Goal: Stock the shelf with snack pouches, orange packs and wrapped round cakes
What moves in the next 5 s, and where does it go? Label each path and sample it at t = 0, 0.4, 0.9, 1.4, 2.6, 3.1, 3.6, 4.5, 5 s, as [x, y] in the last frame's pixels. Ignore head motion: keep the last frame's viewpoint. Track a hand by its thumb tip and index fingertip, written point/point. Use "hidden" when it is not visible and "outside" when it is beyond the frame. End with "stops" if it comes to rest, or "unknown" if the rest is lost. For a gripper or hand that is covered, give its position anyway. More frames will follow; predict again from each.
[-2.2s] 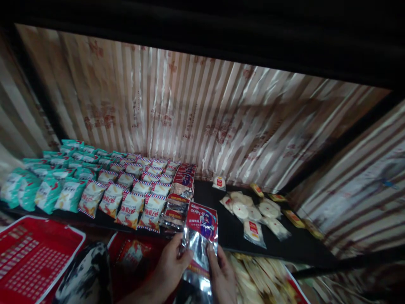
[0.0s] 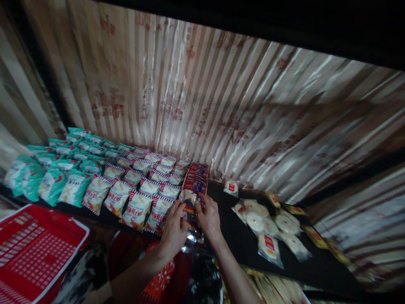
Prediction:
left hand: [182, 216]/[186, 204] [188, 213]/[191, 198] [190, 215]/[190, 199] [192, 216]/[190, 201] [198, 207]/[196, 194] [199, 208]/[197, 196] stops
right hand: [199, 202]/[198, 194] [199, 202]/[199, 195] [187, 183]/[182, 181] [186, 187]/[186, 183] [191, 171]/[192, 169] [187, 173]/[190, 170] [187, 174]/[189, 171] [188, 175]/[189, 174] [186, 175]/[187, 174]

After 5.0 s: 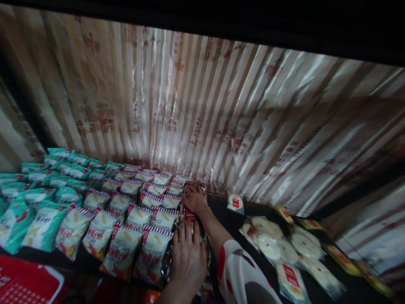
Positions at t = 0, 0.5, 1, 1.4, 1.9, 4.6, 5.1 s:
left hand: [201, 241]/[197, 224] [200, 242]/[197, 224] [199, 241]/[197, 224] [196, 239]/[195, 222] [194, 237]/[192, 220] unknown
right hand: [182, 194]/[183, 192] [183, 193]/[183, 191] [182, 192]/[182, 190] [183, 191]/[181, 188] [192, 183]/[189, 183] unknown

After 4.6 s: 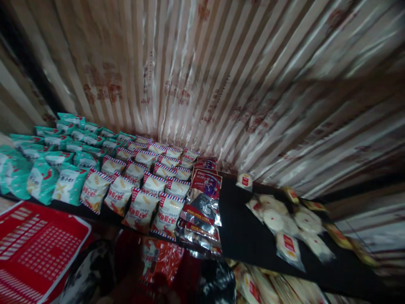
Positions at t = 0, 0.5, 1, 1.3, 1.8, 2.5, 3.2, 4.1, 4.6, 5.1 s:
white snack pouch with striped edges: [149, 253] [156, 281] outside [182, 292] [167, 288] [153, 282] [134, 240] [141, 226] [139, 225] [135, 233]

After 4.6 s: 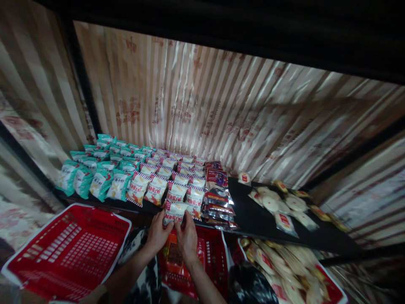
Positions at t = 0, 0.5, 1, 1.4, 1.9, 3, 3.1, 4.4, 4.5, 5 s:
white snack pouch with striped edges: [175, 212] [175, 217] [171, 213] [153, 204] [154, 199] [158, 196] [157, 195] [151, 193] stops
left hand: [170, 222]/[168, 209] [170, 224]/[169, 213] [165, 224]/[163, 211] [149, 213]/[145, 202] [150, 206]/[148, 194] [153, 201]/[150, 189] [153, 202]/[147, 191] [139, 207]/[138, 200] [140, 207]/[139, 202] [143, 206]/[144, 205]
right hand: [178, 220]/[185, 210] [187, 222]/[189, 213] [176, 220]/[181, 210] [161, 216]/[163, 203] [162, 213]/[163, 201] [163, 211]/[165, 200] [162, 210]/[165, 198] [159, 195]/[162, 182] [159, 198]/[161, 183] [159, 215]/[150, 203]

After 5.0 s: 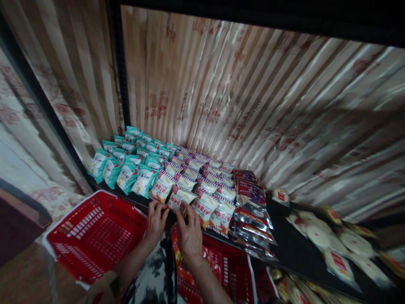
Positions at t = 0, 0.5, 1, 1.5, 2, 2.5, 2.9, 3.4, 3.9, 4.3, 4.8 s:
left hand: [166, 209]/[167, 208] [163, 208]/[166, 208] [168, 214]/[171, 212] [177, 216]/[181, 210] [177, 218]/[182, 213] [181, 217]/[184, 211] [180, 217]/[183, 211] [186, 223]/[191, 218] [198, 224]/[208, 217] stops
right hand: [183, 223]/[176, 208] [178, 222]/[171, 206] [181, 229]/[172, 214] [194, 248]/[186, 232] [202, 251]/[197, 235] [204, 231]/[201, 215] [205, 229]/[199, 215] [221, 245]/[214, 230] [219, 246]/[213, 227] [217, 243]/[212, 225] [222, 247]/[216, 229]

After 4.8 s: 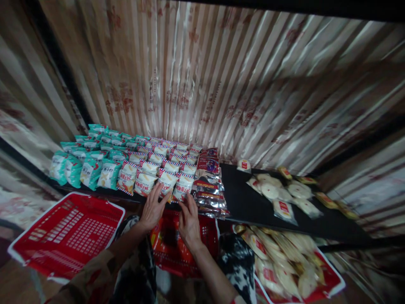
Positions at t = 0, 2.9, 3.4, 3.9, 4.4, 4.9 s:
orange pack of snack sticks: [173, 240] [173, 240] [173, 239] [176, 258] [179, 254] [208, 238]

